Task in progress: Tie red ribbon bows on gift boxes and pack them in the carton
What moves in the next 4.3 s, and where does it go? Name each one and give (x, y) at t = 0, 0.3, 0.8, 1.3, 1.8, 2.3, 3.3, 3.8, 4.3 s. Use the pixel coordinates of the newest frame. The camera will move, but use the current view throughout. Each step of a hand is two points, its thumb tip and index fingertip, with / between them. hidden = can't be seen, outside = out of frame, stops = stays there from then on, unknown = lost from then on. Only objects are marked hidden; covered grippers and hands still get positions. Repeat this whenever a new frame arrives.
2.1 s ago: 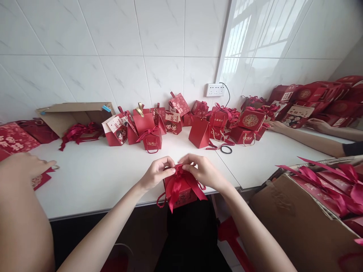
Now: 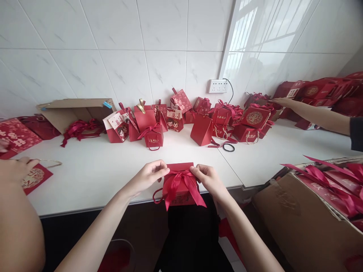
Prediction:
red gift box with ribbon bow: (180, 185) (181, 185) (180, 186) (182, 185) (183, 185) (184, 186) (186, 189) (197, 189) (298, 208)
left hand: (171, 168)/(164, 175) (172, 169)/(163, 179) (171, 168)/(165, 176) (168, 171)/(160, 182) (171, 172)/(161, 184) (172, 175)/(165, 188) (173, 173)/(159, 188) (207, 211)/(195, 233) (218, 176)/(215, 166)
right hand: (190, 165)/(199, 177) (190, 166)/(199, 178) (192, 165)/(196, 172) (185, 200)/(188, 159) (186, 203)/(195, 161) (192, 204)/(200, 162) (201, 174)/(206, 185) (202, 200)/(219, 175) (341, 226)/(298, 195)

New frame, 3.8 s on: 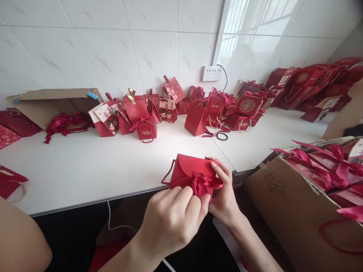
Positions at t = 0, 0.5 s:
red gift box with ribbon bow: (192, 178) (285, 187)
left hand: (202, 197)/(191, 218) (212, 164)/(209, 155)
right hand: (196, 188)/(213, 162) (321, 200)/(285, 176)

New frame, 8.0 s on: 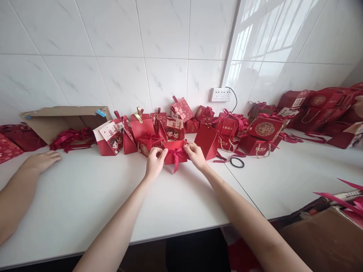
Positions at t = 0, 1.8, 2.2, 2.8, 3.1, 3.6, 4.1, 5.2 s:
red gift box with ribbon bow: (175, 152) (174, 159) (176, 159) (176, 156) (179, 157) (177, 156) (180, 154) (180, 155)
left hand: (166, 148)/(163, 154) (151, 149)/(157, 154) (153, 148)/(159, 152) (173, 160)/(170, 150) (175, 158)/(172, 155) (169, 153)/(168, 155) (173, 154)/(169, 159) (173, 154)/(168, 158)
right hand: (184, 145)/(188, 153) (175, 170)/(167, 162) (179, 175)/(184, 152) (201, 149)/(188, 142) (185, 156)/(184, 150) (186, 154)/(190, 156) (189, 151)/(193, 158) (184, 160)/(187, 149)

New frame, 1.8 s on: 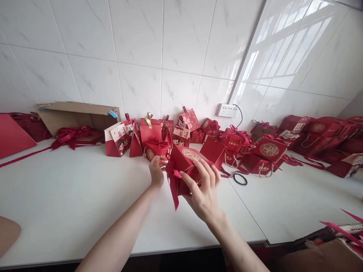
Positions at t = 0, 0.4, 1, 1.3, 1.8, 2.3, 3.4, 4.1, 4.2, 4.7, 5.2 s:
left hand: (160, 156)/(165, 161) (162, 155)/(167, 160) (180, 169)/(178, 159) (183, 168)/(180, 164) (178, 162)/(176, 164) (181, 164)/(176, 168) (181, 163)/(176, 167) (181, 162)/(178, 163) (179, 161)/(175, 162) (182, 166)/(177, 161) (181, 163)/(176, 162)
right hand: (184, 181)/(180, 172) (187, 186)/(196, 164) (211, 163)/(197, 154) (194, 167)/(192, 160) (195, 166)/(198, 168) (197, 163)/(201, 169) (191, 170)/(195, 160) (181, 177)/(197, 151) (185, 173)/(195, 152) (195, 160)/(197, 162) (193, 163)/(191, 165)

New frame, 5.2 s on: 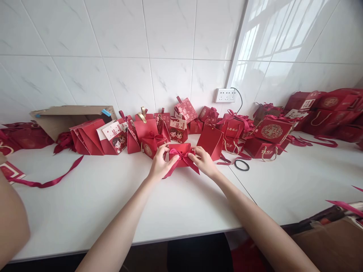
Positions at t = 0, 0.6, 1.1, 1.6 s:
red gift box with ribbon bow: (180, 156) (181, 156) (188, 154) (185, 156)
left hand: (177, 155)/(171, 153) (173, 151)/(170, 157) (157, 145)/(159, 148) (161, 147)/(166, 146)
right hand: (188, 153)/(187, 155) (189, 153)/(190, 153) (199, 143)/(192, 147) (193, 152)/(191, 145)

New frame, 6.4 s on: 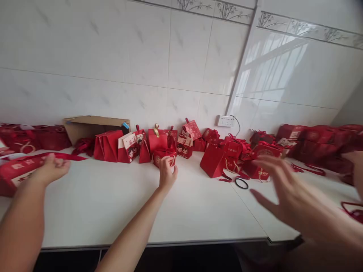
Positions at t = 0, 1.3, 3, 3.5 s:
red gift box with ribbon bow: (164, 157) (184, 169) stops
right hand: (243, 189)/(240, 166) (189, 179)/(191, 156) (181, 183)/(177, 181) (181, 184)/(176, 184)

